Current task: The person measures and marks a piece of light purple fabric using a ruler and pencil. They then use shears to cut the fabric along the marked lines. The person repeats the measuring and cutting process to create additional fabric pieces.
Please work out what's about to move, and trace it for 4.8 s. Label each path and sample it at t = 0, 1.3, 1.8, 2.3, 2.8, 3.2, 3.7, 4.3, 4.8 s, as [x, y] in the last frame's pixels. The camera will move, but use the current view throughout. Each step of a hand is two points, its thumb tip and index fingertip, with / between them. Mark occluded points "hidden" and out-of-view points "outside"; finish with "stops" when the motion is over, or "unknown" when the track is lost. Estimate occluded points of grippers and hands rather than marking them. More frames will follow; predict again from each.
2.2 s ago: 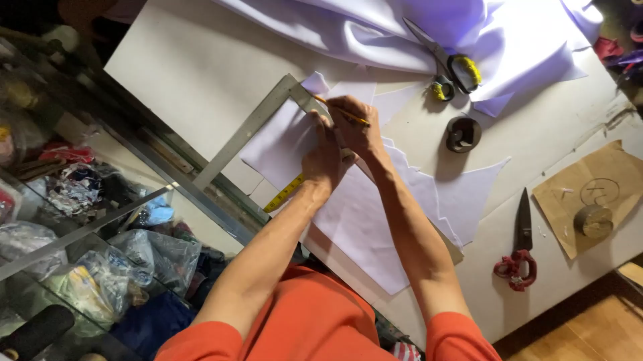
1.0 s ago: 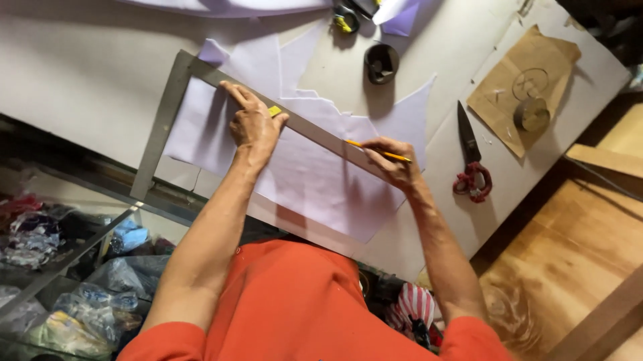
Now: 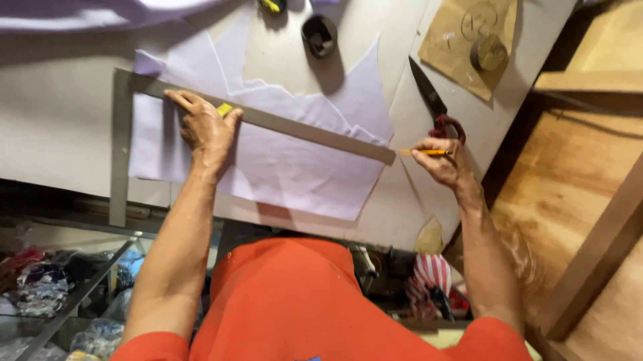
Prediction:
metal L-square ruler: [256, 117] [218, 99] outside [396, 145] stops
yellow pencil: [427, 152] [372, 133] [396, 40] [425, 45] stops
yellow measuring tape: [224, 109] [86, 226] [153, 251] [209, 262] [242, 266] [239, 278] [302, 275] [338, 226] [316, 215]
folded light purple fabric piece: [266, 155] [266, 155] [266, 155] [266, 155] [265, 157] [254, 175] [265, 180] [281, 180] [282, 179]
red handled shears: [440, 115] [440, 115] [440, 115] [430, 97] [445, 123] stops
left hand: [241, 114]/[183, 93] [107, 214]/[62, 201] [140, 247]/[136, 241] [200, 254]/[205, 245] [235, 257]/[240, 245] [232, 270]/[236, 260] [302, 269]/[307, 263] [332, 219]/[338, 218] [309, 211]/[316, 213]
right hand: [414, 151]/[414, 152] [366, 139]/[370, 136] [377, 66]/[403, 37] [421, 118]/[432, 109] [359, 221]/[360, 225] [352, 221]/[358, 225] [352, 221]/[362, 218] [360, 221]/[364, 220] [362, 215]/[367, 217]

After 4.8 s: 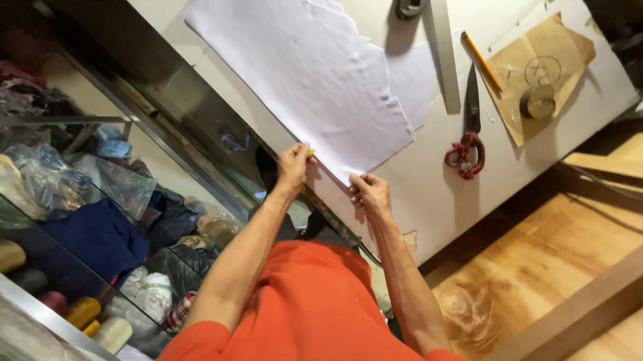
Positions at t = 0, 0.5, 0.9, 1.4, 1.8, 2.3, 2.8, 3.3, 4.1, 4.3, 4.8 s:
yellow measuring tape: [310, 152] [284, 120] [282, 122] [284, 120] [274, 105] [257, 88] [218, 40] hidden hidden hidden hidden
folded light purple fabric piece: [306, 80] [317, 81] [326, 94] [325, 91] [314, 69] [307, 64] [299, 59] [299, 49] [304, 56] [301, 62] [307, 60]
red handled shears: [470, 134] [470, 134] [470, 134] [470, 134] [470, 134] [470, 134] [470, 134] [470, 134] [484, 132] [486, 132] [470, 78]
left hand: [306, 144]/[312, 150] [281, 113]/[284, 120] [281, 111]/[282, 118] [282, 110]/[281, 117] [274, 96]/[274, 97] [254, 81]/[254, 83] [213, 31]/[209, 44] [233, 64]/[225, 54] [330, 169]/[319, 135] stops
right hand: [351, 176]/[354, 182] [349, 173]/[355, 180] [347, 175]/[349, 185] [345, 174]/[350, 188] [346, 176]/[354, 185] [346, 178]/[356, 187] [345, 173]/[354, 188] [347, 176]/[354, 184] [466, 157]/[479, 150] [462, 155]/[477, 145] outside

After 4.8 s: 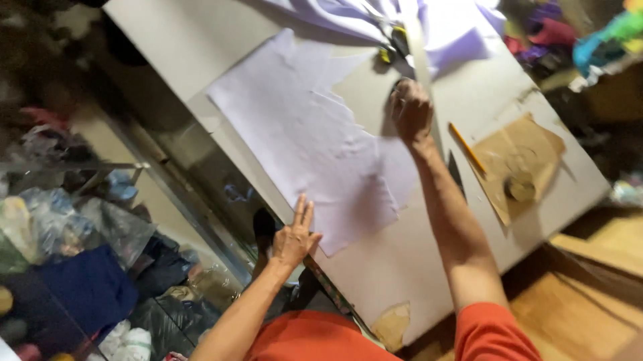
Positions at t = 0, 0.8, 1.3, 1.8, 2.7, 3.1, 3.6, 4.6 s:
folded light purple fabric piece: [306, 140] [297, 138] [298, 139] [304, 137] [308, 153] stops
yellow and black handled shears: [390, 40] [390, 35] [381, 34] [402, 129] [417, 249] [421, 246] stops
right hand: [393, 92]/[398, 90] [396, 53]/[405, 31] [380, 38]/[387, 38] [410, 163]/[404, 150] [415, 264]/[417, 262] [414, 259]/[419, 255] stops

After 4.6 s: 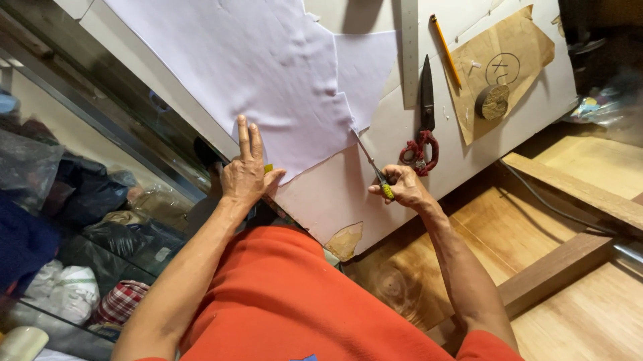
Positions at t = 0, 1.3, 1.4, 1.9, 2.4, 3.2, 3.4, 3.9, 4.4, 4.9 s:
folded light purple fabric piece: [246, 62] [250, 62] [249, 63] [247, 57] [247, 58] [244, 56] [245, 57] [241, 53] [239, 52] [236, 48]
yellow and black handled shears: [380, 176] [377, 165] [377, 166] [372, 156] [368, 150] [355, 133] [356, 131] [352, 124] [345, 115] [335, 102]
right hand: [369, 191]/[378, 186] [365, 181]/[373, 175] [365, 180]/[373, 174] [358, 171]/[368, 166] [353, 165]/[363, 159] [344, 149]/[354, 143] [345, 146]/[355, 141] [340, 138]/[352, 133] [332, 130]/[344, 126] [320, 119]/[334, 116]

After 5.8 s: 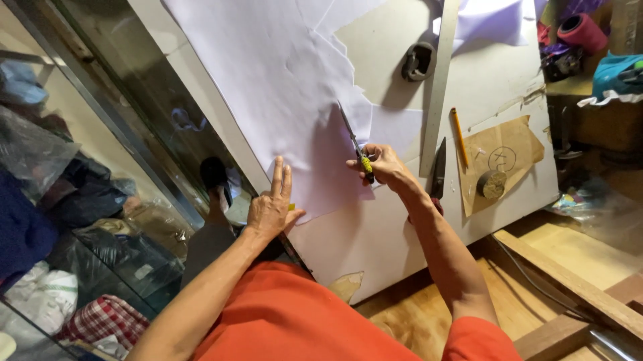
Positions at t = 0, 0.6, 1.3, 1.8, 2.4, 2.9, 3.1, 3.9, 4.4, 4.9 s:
yellow measuring tape: [291, 207] [290, 207] [289, 206] [290, 206] [289, 206] [289, 205] [288, 205] [289, 204] [288, 205] [242, 133]
folded light purple fabric piece: [284, 102] [276, 90] stops
yellow and black handled shears: [361, 153] [356, 142] [349, 125] [349, 116] [343, 108] [339, 99] [336, 95] [333, 87] [325, 72] [329, 74]
left hand: [301, 213]/[288, 168] [300, 214]/[287, 168] [300, 213]/[287, 166] [301, 213]/[286, 167] [301, 214]/[286, 167] [300, 213]/[285, 166] [300, 212]/[286, 166] [300, 213]/[286, 166] [299, 215]/[286, 167] [244, 153]/[246, 134]
right hand: [347, 163]/[358, 162] [342, 151]/[354, 152] [334, 135]/[347, 137] [336, 127]/[350, 131] [333, 119]/[341, 120] [327, 108]/[340, 114] [324, 106]/[337, 111] [323, 98]/[330, 100] [321, 84]/[325, 86] [332, 86]/[326, 84]

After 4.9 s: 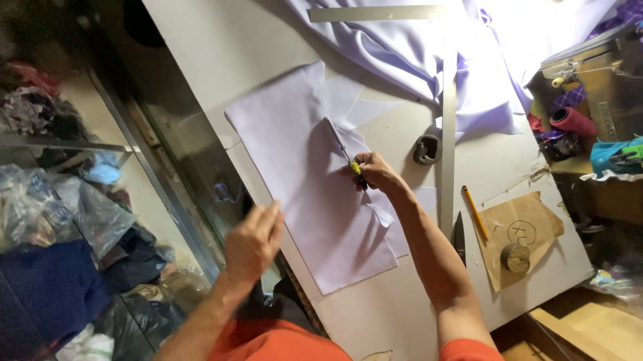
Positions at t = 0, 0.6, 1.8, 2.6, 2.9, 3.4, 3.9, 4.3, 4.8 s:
yellow measuring tape: [279, 210] [236, 130] [237, 118] [235, 119] [235, 122] [234, 118] [234, 118] [234, 114] [277, 94]
folded light purple fabric piece: [306, 175] [303, 163] [301, 151] [301, 149] [301, 151] [299, 147] [298, 147] [298, 146] [305, 148]
yellow and black handled shears: [352, 163] [352, 164] [347, 151] [339, 139] [332, 131] [328, 121] [324, 115] [336, 120] [379, 131]
left hand: [281, 228]/[283, 212] [299, 100]/[299, 77] [302, 92]/[300, 72] [301, 93]/[299, 72] [298, 98]/[300, 72] [296, 95]/[297, 71] [297, 98]/[298, 71] [298, 91]/[292, 64] [275, 83]/[274, 77]
right hand: [354, 173]/[349, 170] [340, 172]/[348, 171] [334, 156]/[343, 155] [327, 146]/[334, 144] [319, 135]/[328, 135] [316, 125]/[324, 124] [313, 120]/[319, 118] [329, 122]/[336, 121] [374, 153]/[391, 138]

